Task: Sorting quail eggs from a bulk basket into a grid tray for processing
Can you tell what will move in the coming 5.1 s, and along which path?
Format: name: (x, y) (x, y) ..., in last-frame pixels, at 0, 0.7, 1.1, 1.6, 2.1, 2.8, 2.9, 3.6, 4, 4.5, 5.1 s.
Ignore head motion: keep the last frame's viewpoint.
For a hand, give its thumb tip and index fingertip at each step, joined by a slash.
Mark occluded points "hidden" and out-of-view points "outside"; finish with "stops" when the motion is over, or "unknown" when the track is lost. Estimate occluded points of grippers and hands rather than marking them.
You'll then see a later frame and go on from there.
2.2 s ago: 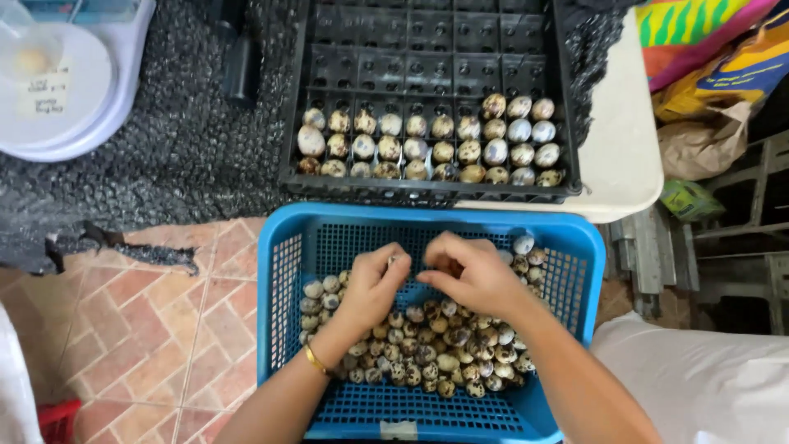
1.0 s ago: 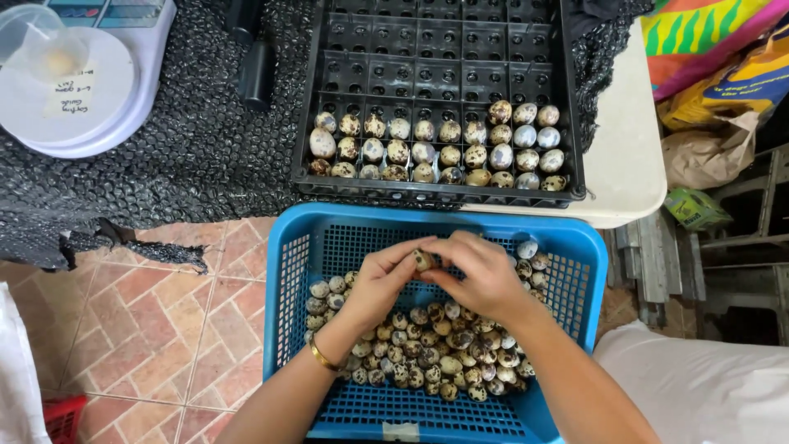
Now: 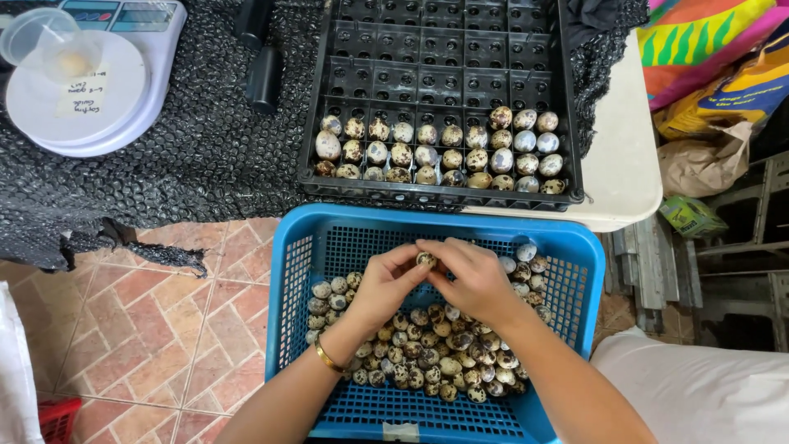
left hand: (429, 262)/(436, 247) (426, 264)/(426, 242) (434, 270)/(425, 246) (425, 258)/(426, 230) (428, 264)/(420, 234) (423, 261)/(420, 238) (422, 260)/(418, 239) (419, 258)/(422, 239) (419, 258)/(423, 238) (419, 259)/(427, 248) (419, 259)/(424, 241)
right hand: (423, 265)/(415, 244) (431, 264)/(419, 239) (431, 266)/(426, 250) (430, 271)/(432, 247) (432, 272)/(428, 251) (435, 270)/(430, 244) (435, 266)/(425, 244) (432, 266)/(431, 244) (433, 263)/(431, 249) (431, 268)/(429, 244) (428, 270)/(422, 242)

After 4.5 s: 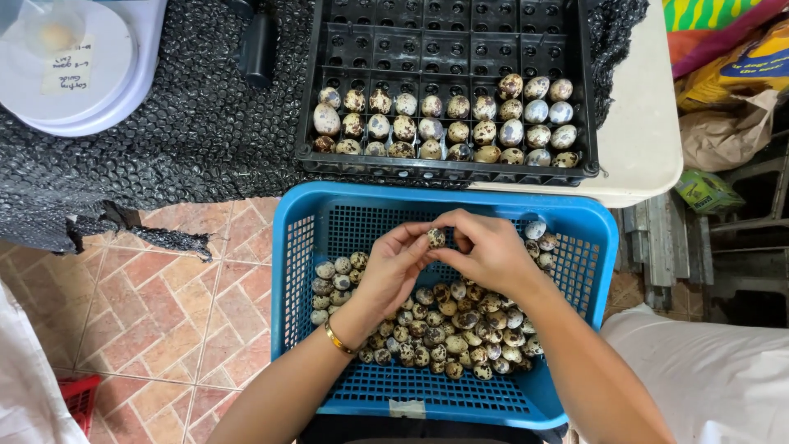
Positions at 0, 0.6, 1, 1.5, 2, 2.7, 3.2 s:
cream quail egg with dark speckles: (435, 237) (435, 240) (431, 240) (424, 241) (423, 246) (416, 235) (410, 234)
left hand: (424, 238)/(431, 227) (423, 238)/(429, 220) (428, 242)/(424, 219) (427, 242)/(426, 221) (419, 242)/(422, 225) (416, 232)/(424, 220) (416, 235)/(420, 214)
right hand: (436, 248)/(434, 223) (432, 250)/(426, 222) (430, 251)/(425, 226) (423, 253)/(417, 228) (427, 256)/(416, 230) (432, 259)/(415, 224) (433, 260)/(413, 224)

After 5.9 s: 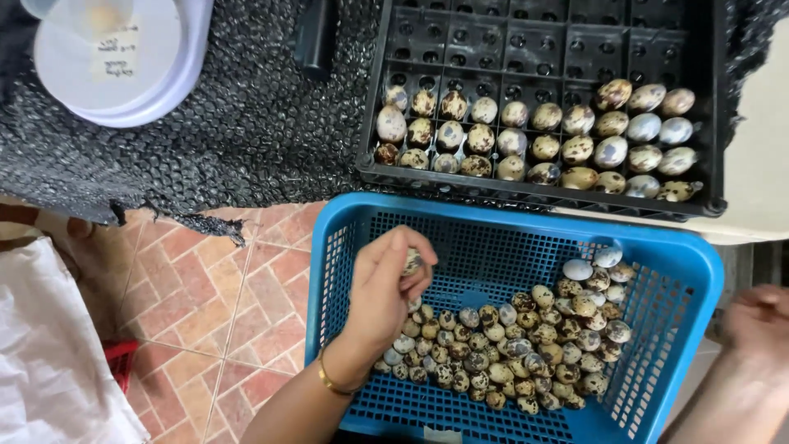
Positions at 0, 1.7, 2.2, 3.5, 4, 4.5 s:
cream quail egg with dark speckles: (411, 261) (417, 254) hidden (595, 57) (586, 93) (581, 95)
left hand: (401, 236)/(432, 262) (443, 245)/(437, 250) (466, 288)/(489, 267) (587, 65)/(615, 61) (598, 93)/(609, 93) (590, 93)/(604, 94)
right hand: outside (731, 402)/(742, 381) (462, 318)/(449, 291) (762, 259)/(739, 264) (762, 264)/(738, 263) (754, 262)/(731, 260)

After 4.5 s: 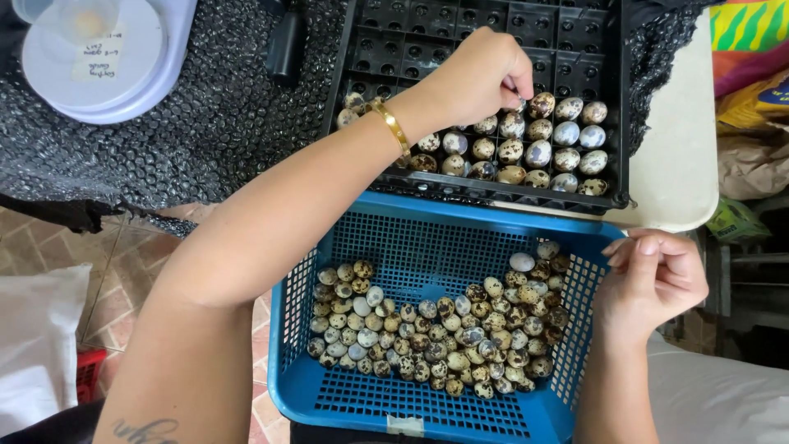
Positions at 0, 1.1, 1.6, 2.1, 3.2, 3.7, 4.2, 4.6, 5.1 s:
left hand: (523, 102)/(533, 103) (436, 324)/(451, 295) (451, 296)/(458, 280) (441, 253)/(444, 228) (440, 257)/(439, 239) (447, 265)/(444, 243) (448, 268)/(450, 248) (448, 266)/(447, 244) (447, 258)/(451, 237)
right hand: (649, 242)/(637, 243) (458, 246)/(449, 240) (454, 245)/(450, 238) (435, 272)/(432, 249) (454, 256)/(441, 231) (454, 256)/(443, 233) (449, 263)/(449, 244) (457, 243)/(443, 257) (459, 238)/(451, 279)

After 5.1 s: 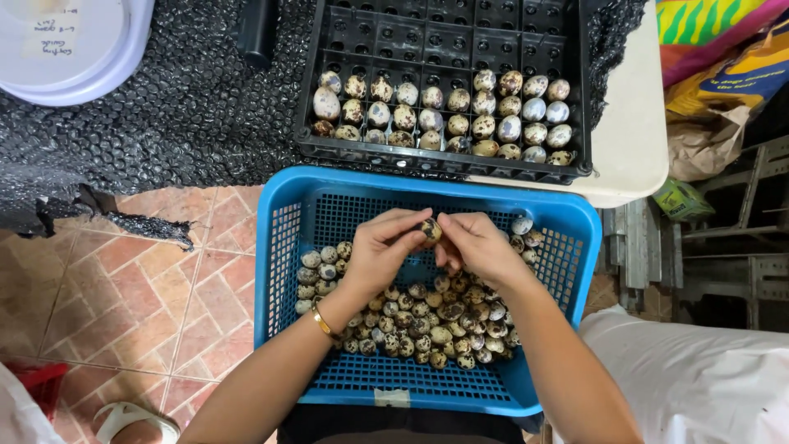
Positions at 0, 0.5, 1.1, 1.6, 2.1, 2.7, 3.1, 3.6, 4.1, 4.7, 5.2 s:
left hand: (427, 231)/(431, 210) (432, 236)/(431, 217) (427, 233)/(431, 215) (430, 237)/(432, 221) (428, 240)/(434, 219) (428, 240)/(434, 220) (429, 241)/(434, 222) (437, 248)/(433, 221) (423, 234)/(430, 214) (431, 240)/(435, 217) (427, 241)/(435, 218)

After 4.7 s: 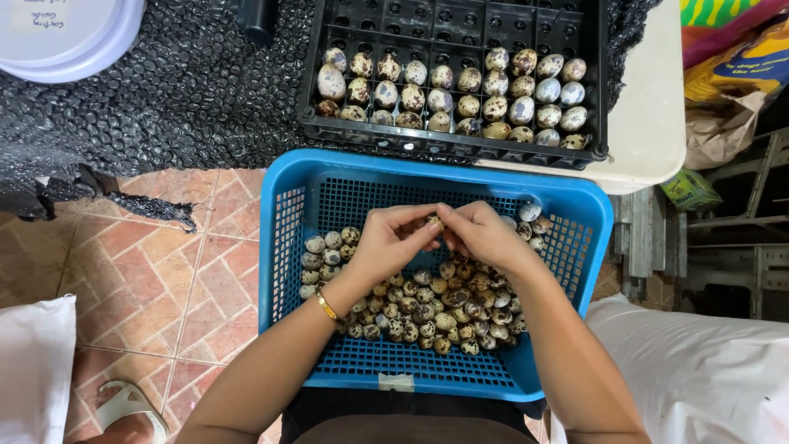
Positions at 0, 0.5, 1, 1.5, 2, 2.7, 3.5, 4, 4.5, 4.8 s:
yellowish quail egg with brown spots: (435, 222) (437, 224) (437, 225) (437, 225) (438, 224) (433, 219) (444, 207) (431, 213) (430, 212) (433, 218)
left hand: (437, 226)/(443, 203) (433, 227)/(442, 204) (432, 228)/(442, 205) (435, 229)/(442, 206) (434, 229)/(444, 205) (441, 230)/(444, 203) (414, 209)/(422, 211) (428, 212)/(427, 198) (421, 207)/(427, 181) (421, 210)/(432, 194)
right hand: (437, 200)/(450, 247) (437, 201)/(450, 248) (436, 201)/(451, 248) (436, 203)/(450, 249) (436, 203)/(448, 249) (438, 204)/(440, 240) (440, 218)/(435, 199) (432, 229)/(435, 203) (434, 226)/(434, 199) (428, 232)/(427, 204)

